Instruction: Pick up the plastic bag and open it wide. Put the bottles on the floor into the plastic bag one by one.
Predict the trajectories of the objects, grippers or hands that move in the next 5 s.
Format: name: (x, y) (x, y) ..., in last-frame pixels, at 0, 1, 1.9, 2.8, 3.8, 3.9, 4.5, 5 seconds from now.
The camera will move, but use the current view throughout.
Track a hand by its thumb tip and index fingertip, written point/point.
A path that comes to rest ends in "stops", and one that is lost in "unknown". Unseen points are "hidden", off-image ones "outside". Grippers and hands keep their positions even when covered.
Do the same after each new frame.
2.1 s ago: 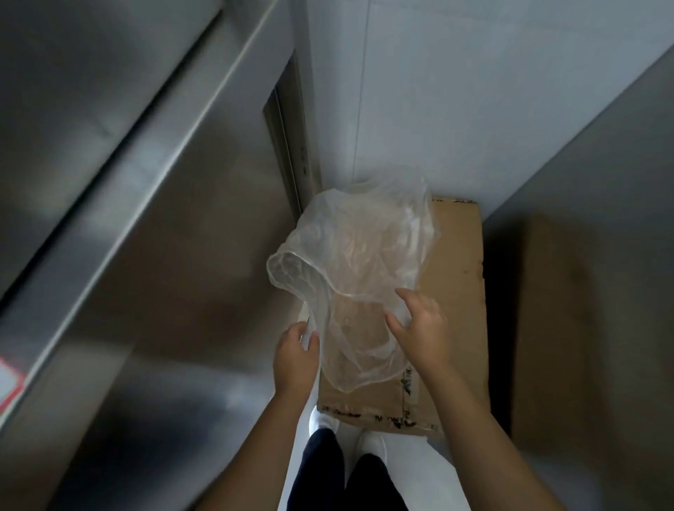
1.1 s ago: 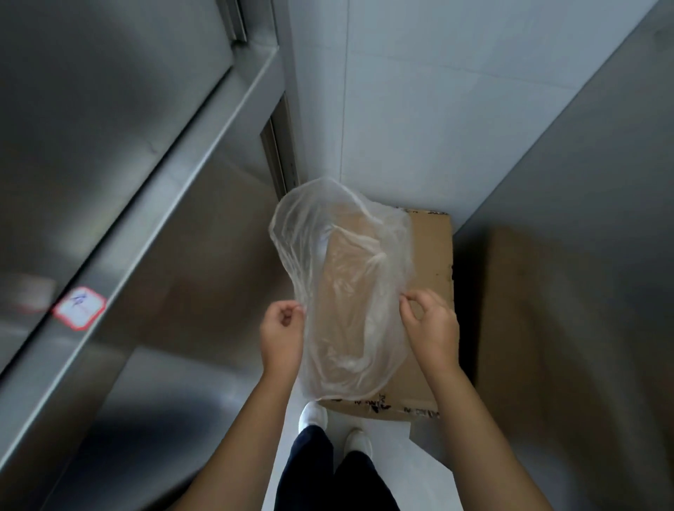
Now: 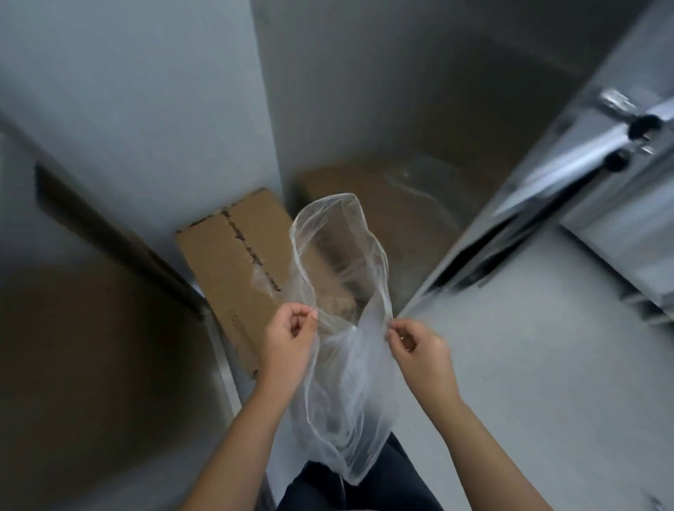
clear plastic bag: (341, 342) (611, 453) outside outside outside outside outside outside
left hand: (314, 309)/(316, 319) (637, 403)/(638, 410) outside outside outside outside outside outside
right hand: (390, 333)/(385, 328) outside outside outside outside outside outside outside

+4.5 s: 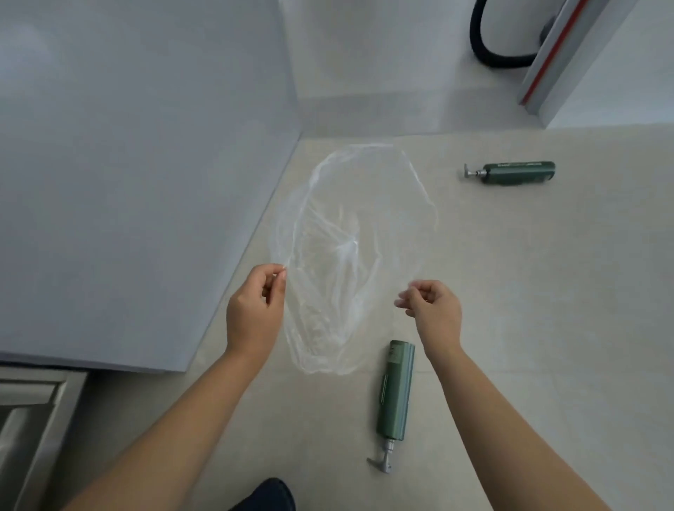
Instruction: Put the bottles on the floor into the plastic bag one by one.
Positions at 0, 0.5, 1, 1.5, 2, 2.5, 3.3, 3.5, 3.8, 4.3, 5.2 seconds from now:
clear plastic bag: (350, 256) (389, 293) (408, 301) (403, 304) (407, 307) (420, 305) (393, 316) (378, 321) (365, 322) (370, 321) (386, 325)
green pump bottle: (395, 395) (395, 395) (395, 395) (395, 396) (407, 399) (461, 388) (385, 321) (372, 312) (368, 309) (360, 314) (370, 336)
left hand: (281, 273)/(283, 270) (353, 302)/(358, 306) (378, 319)/(378, 321) (368, 318)/(371, 325) (379, 320)/(382, 329) (399, 314)/(400, 316) (358, 327)/(359, 327) (332, 328)/(335, 326) (321, 329)/(323, 325) (331, 323)/(333, 321) (361, 331)/(361, 336)
right hand: (412, 291)/(409, 286) (439, 340)/(438, 336) (411, 388)/(419, 383) (383, 401)/(406, 386) (396, 403)/(416, 389) (448, 392)/(472, 376) (381, 315)/(393, 303) (368, 306)/(382, 296) (366, 298)/(381, 292) (358, 314)/(373, 302) (380, 394)/(383, 383)

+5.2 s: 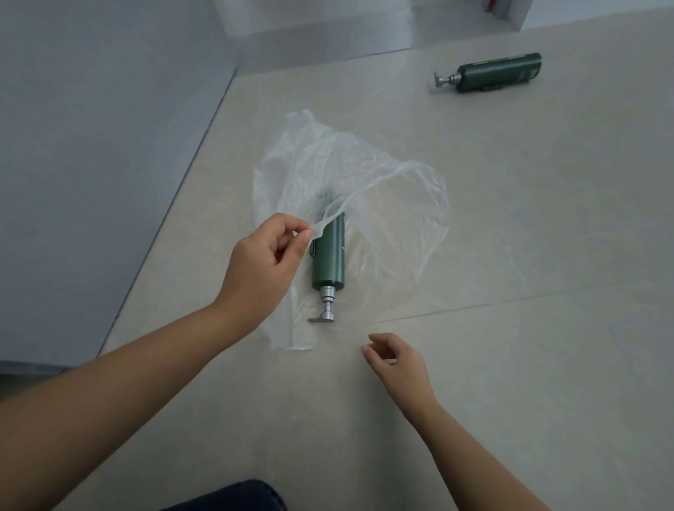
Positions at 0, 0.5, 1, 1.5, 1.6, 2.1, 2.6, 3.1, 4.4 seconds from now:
clear plastic bag: (348, 216) (346, 217) (354, 133) hidden hidden hidden hidden hidden outside
green pump bottle: (329, 248) (329, 248) (351, 173) hidden hidden hidden hidden hidden outside
left hand: (309, 232)/(310, 241) (295, 218)/(299, 227) (285, 127)/(291, 127) unknown
right hand: (363, 347)/(366, 334) (362, 316)/(362, 316) (427, 259)/(427, 250) unknown

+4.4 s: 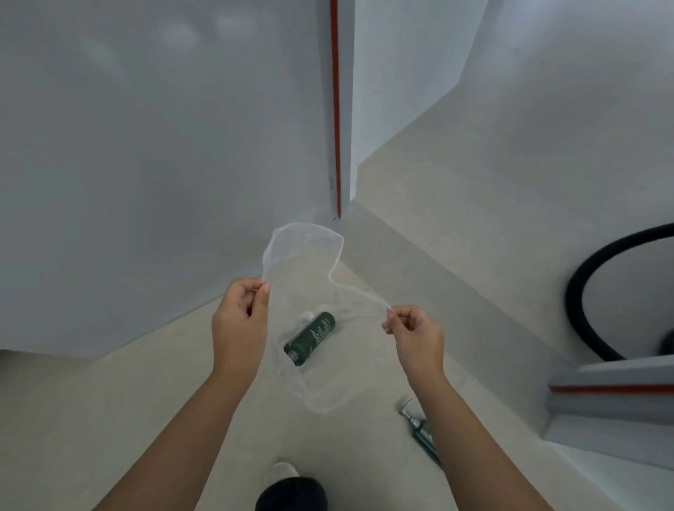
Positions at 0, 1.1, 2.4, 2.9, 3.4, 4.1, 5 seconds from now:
clear plastic bag: (321, 321) (426, 382) (437, 397) (435, 399) (432, 395) (420, 398) (430, 408)
green pump bottle: (309, 339) (370, 362) (365, 349) stops
green pump bottle: (428, 439) (428, 439) (469, 463) (518, 470) (456, 422) (410, 384) (420, 405)
left hand: (265, 283)/(270, 289) (441, 385)/(444, 393) (463, 396)/(464, 405) (460, 393)/(461, 402) (425, 388)/(428, 396) (403, 401)/(407, 407) (420, 408)/(424, 415)
right hand: (389, 309)/(386, 314) (480, 431)/(482, 427) (477, 485)/(489, 475) (531, 491)/(545, 484) (460, 419)/(473, 411) (397, 371)/(409, 367) (438, 409)/(445, 402)

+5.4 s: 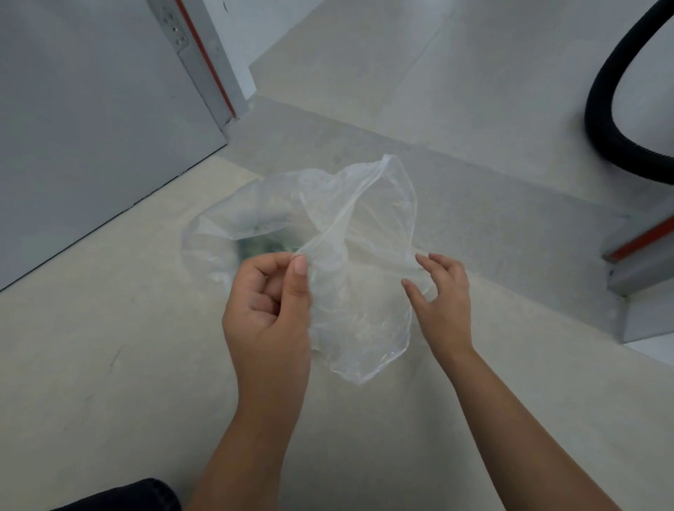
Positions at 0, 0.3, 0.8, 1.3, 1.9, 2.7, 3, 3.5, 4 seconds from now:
clear plastic bag: (321, 258) (326, 245) (288, 170) hidden hidden hidden hidden hidden hidden
green pump bottle: (258, 251) (258, 251) (191, 246) hidden hidden hidden hidden hidden hidden
green pump bottle: (298, 252) (289, 240) (271, 219) hidden hidden hidden hidden hidden hidden
left hand: (300, 257)/(302, 266) (306, 231)/(310, 241) (213, 114)/(213, 113) unknown
right hand: (405, 280)/(415, 258) (417, 261)/(414, 263) (377, 192)/(371, 185) unknown

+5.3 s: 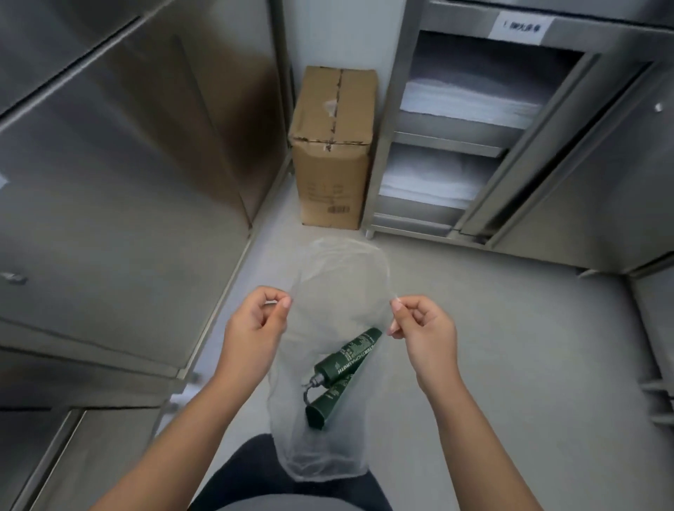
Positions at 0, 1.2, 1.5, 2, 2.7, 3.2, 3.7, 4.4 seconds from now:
clear plastic bag: (332, 358) (320, 249) (322, 253) (326, 275) stops
green pump bottle: (327, 401) (313, 263) (317, 262) (321, 281) (320, 286) (316, 288) stops
green pump bottle: (347, 357) (324, 251) (324, 253) (326, 267) (327, 273) (321, 278) stops
green pump bottle: (316, 329) (316, 329) (316, 329) (316, 329) (316, 329) (315, 326) (316, 326) (355, 299)
left hand: (285, 297)/(289, 308) (308, 219)/(310, 221) (313, 234)/(314, 236) (325, 266)/(326, 268) (322, 278)/(322, 281) (312, 279)/(312, 282) (309, 278)/(309, 282) (319, 267)/(319, 271)
right hand: (394, 302)/(390, 308) (353, 240)/(350, 241) (346, 251)/(344, 252) (352, 273)/(350, 274) (333, 320)/(334, 315) (314, 338)/(322, 327) (315, 336)/(322, 325) (350, 312)/(359, 305)

